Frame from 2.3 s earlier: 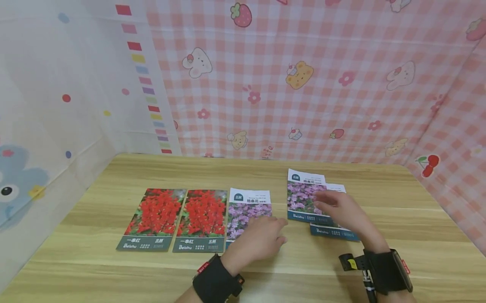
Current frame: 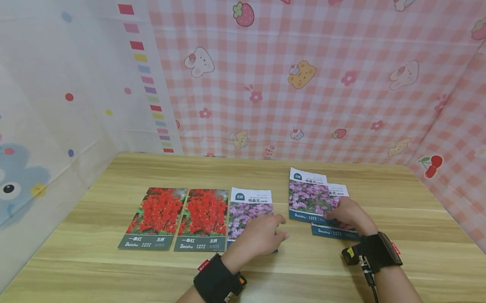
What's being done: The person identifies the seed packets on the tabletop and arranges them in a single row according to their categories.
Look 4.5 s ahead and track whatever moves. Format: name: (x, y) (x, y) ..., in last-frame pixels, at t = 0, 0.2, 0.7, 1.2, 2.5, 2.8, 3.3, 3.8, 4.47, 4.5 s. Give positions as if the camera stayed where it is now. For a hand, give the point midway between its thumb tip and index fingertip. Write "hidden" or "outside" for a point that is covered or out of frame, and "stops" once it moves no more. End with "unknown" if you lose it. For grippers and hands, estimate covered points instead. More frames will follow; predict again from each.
purple flower seed packet: (311, 195) (310, 195) (310, 195) (310, 194) (305, 189) (295, 184) (290, 188) (288, 197) (287, 202) (287, 202)
left hand: (284, 225) (284, 224) (283, 224) (283, 225) (277, 207) (270, 198) (264, 194) (263, 199) (263, 203) (263, 204)
right hand: (325, 214) (325, 214) (323, 214) (321, 214) (327, 205) (320, 202) (312, 215) (310, 224) (306, 213) (306, 213)

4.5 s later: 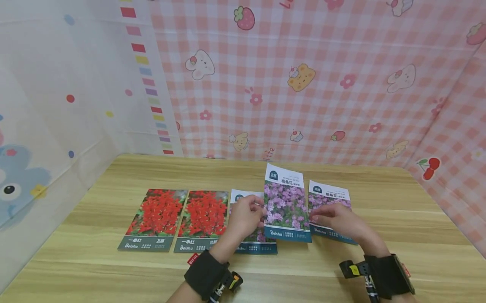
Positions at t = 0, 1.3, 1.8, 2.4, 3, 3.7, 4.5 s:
purple flower seed packet: (286, 203) (292, 219) (298, 218) stops
purple flower seed packet: (331, 211) (349, 209) stops
left hand: (263, 205) (273, 211) (282, 217) (284, 223) (287, 234) (270, 211) (296, 228)
right hand: (305, 214) (319, 211) (296, 219) (297, 222) (295, 224) (309, 201) (347, 205)

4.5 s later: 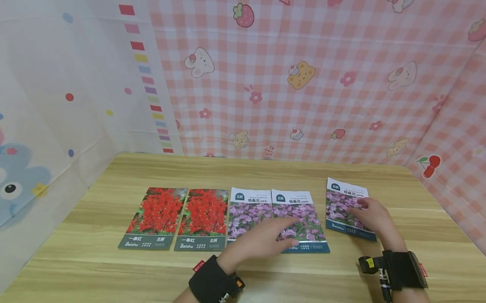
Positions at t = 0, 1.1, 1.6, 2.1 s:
purple flower seed packet: (349, 208) (349, 209) (343, 213) (339, 217)
left hand: (296, 227) (326, 254) (329, 256) (329, 258)
right hand: (346, 204) (344, 207) (341, 210) (339, 215)

